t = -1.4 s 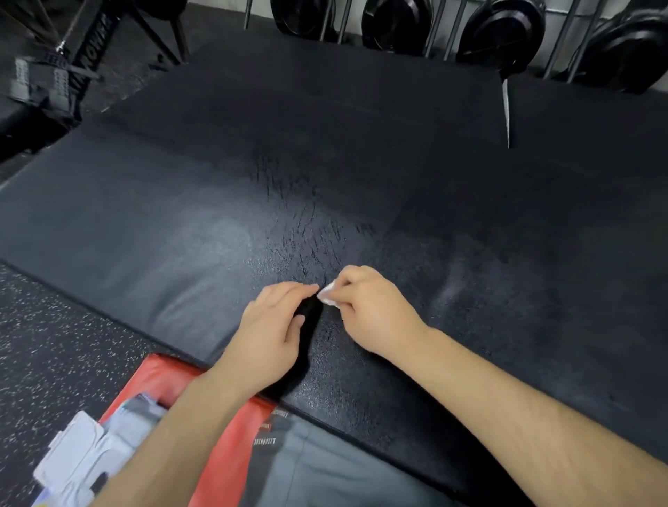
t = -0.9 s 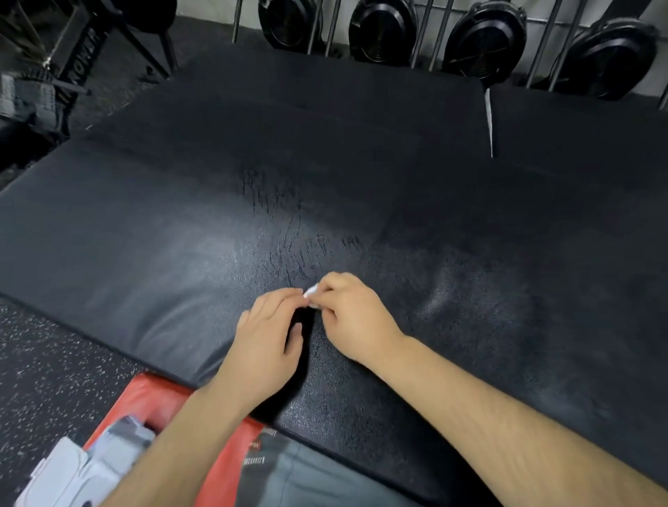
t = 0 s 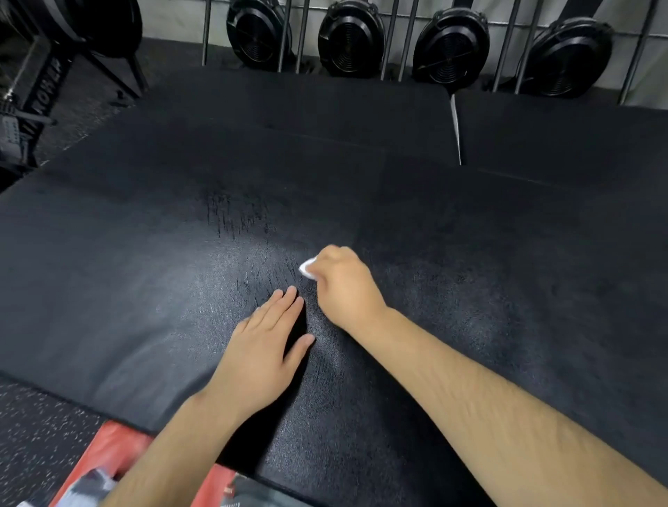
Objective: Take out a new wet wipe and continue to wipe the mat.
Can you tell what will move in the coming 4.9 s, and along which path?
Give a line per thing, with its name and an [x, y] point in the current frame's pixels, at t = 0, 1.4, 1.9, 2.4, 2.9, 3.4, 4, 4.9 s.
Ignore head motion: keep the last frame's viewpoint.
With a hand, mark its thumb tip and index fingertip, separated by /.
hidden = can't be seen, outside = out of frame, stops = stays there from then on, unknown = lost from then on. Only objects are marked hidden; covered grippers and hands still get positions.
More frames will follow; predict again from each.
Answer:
white wet wipe: [308, 269] [337, 246] [333, 226] [350, 203] [349, 188] [361, 172] [369, 147] [430, 152]
black padded gym mat: [355, 282] [355, 282] [355, 282] [355, 282] [355, 282] [355, 282] [355, 282] [399, 258]
left hand: [311, 336]/[300, 298] [326, 310]/[311, 228] [333, 273]/[317, 224] [332, 256]/[328, 200] [333, 257]/[332, 194] [331, 256]/[358, 179] [346, 198]/[352, 174] [411, 153]/[369, 141]
right hand: [331, 278]/[315, 290] [347, 244]/[332, 244] [348, 233]/[331, 228] [360, 205]/[353, 214] [357, 195]/[352, 196] [374, 179]/[364, 172] [378, 154]/[378, 146] [424, 155]/[434, 153]

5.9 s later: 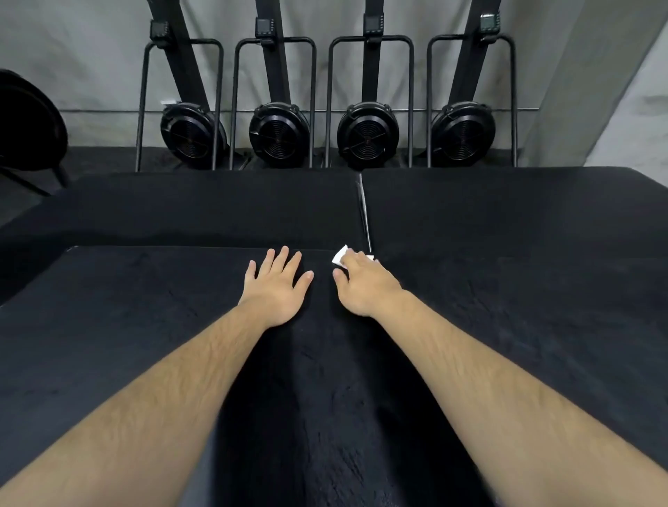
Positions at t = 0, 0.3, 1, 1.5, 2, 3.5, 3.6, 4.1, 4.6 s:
white wet wipe: [343, 256] [351, 251] [345, 264] [340, 288] [356, 279] [356, 346] [358, 331] [349, 361] [356, 378]
left hand: [307, 272]/[295, 251] [307, 272]/[295, 251] [321, 282]/[315, 262] [319, 282]/[313, 264] [320, 283]/[315, 263] [321, 329]/[322, 306] [318, 338]/[321, 315] [317, 353]/[321, 330] [329, 384]/[334, 347]
right hand: [337, 271]/[343, 260] [343, 263]/[350, 256] [342, 277]/[340, 267] [343, 307]/[337, 288] [356, 297]/[352, 280] [361, 371]/[351, 342] [357, 355]/[351, 329] [349, 396]/[341, 361] [354, 410]/[343, 370]

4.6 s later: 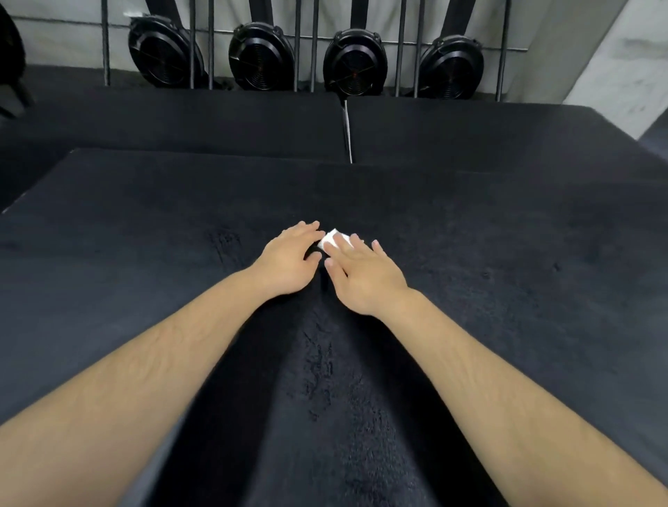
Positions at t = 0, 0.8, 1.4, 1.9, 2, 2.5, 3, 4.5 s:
white wet wipe: [335, 241] [326, 274] [333, 282] [330, 280] [322, 310] [331, 292] [319, 334] [332, 379]
left hand: [314, 249]/[318, 226] [305, 267]/[317, 235] [306, 278]/[314, 242] [285, 287]/[314, 248] [295, 295]/[313, 256] [304, 302]/[313, 264] [294, 309]/[315, 268] [297, 352]/[310, 313]
right hand: [333, 260]/[326, 239] [325, 297]/[317, 278] [326, 305]/[322, 285] [322, 304]/[317, 284] [314, 337]/[308, 314] [326, 316]/[324, 292] [314, 363]/[308, 340] [339, 403]/[322, 378]

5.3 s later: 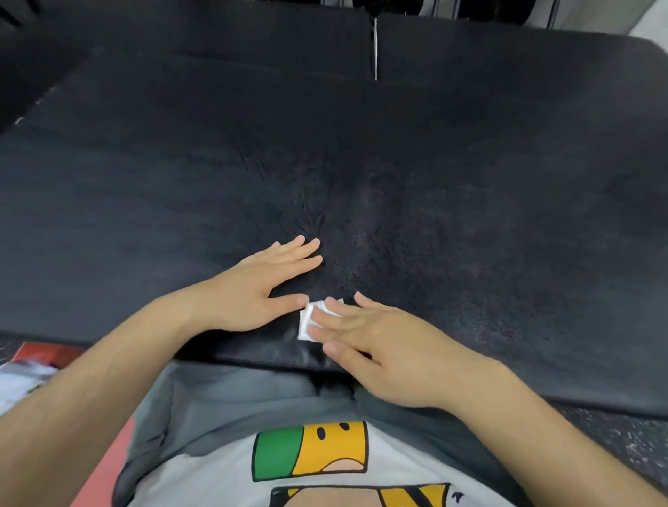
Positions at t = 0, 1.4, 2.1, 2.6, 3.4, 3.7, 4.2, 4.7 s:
white wet wipe: [317, 320] [256, 304] [248, 279] [272, 210] [300, 177] [304, 162] [283, 148] [278, 136]
left hand: [309, 297]/[321, 252] [230, 270]/[257, 249] [228, 244]/[252, 240] [228, 238]/[249, 225] [233, 219]/[257, 211] [251, 206]/[253, 167] [264, 181]/[258, 161] [273, 174]/[254, 124]
right hand: [331, 342]/[306, 321] [259, 334]/[254, 314] [245, 310]/[249, 291] [260, 230]/[266, 219] [297, 191]/[293, 177] [299, 181]/[295, 169] [279, 164]/[276, 148] [268, 150]/[270, 139]

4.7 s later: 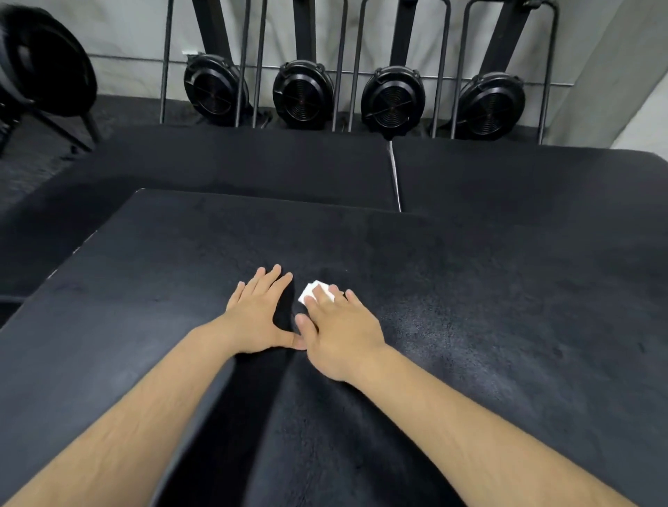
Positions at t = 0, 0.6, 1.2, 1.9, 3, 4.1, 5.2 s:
white wet wipe: [315, 293] [355, 250] [358, 209] [311, 221] [325, 243] [303, 306] [303, 322]
left hand: [312, 344]/[288, 271] [330, 313]/[317, 251] [333, 312]/[319, 248] [334, 312]/[309, 243] [295, 283]/[300, 240] [288, 298]/[299, 283] [291, 346]/[299, 314]
right hand: [305, 313]/[306, 292] [343, 267]/[344, 252] [358, 217]/[355, 211] [311, 230]/[305, 228] [328, 253]/[322, 241] [284, 334]/[285, 299] [302, 343]/[283, 336]

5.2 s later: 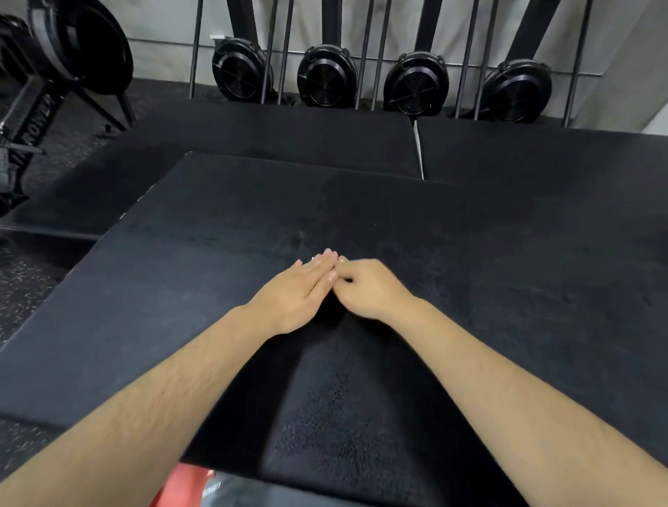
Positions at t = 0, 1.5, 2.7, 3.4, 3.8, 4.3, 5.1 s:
white wet wipe: [339, 260] [307, 337] [249, 477] [228, 467] [245, 437] [260, 349] hidden
black padded gym mat: [423, 296] [423, 296] [423, 296] [423, 280] [421, 284] [418, 288] [422, 291]
left hand: [330, 277]/[335, 255] [291, 351]/[309, 325] [235, 477]/[263, 456] [201, 470]/[197, 452] [203, 471]/[192, 455] [208, 473]/[206, 437] [245, 432]/[244, 419]
right hand: [339, 276]/[321, 273] [328, 315]/[325, 323] [255, 464]/[246, 463] [232, 470]/[231, 445] [257, 419]/[250, 407] [265, 349]/[269, 338] [255, 439]/[268, 422]

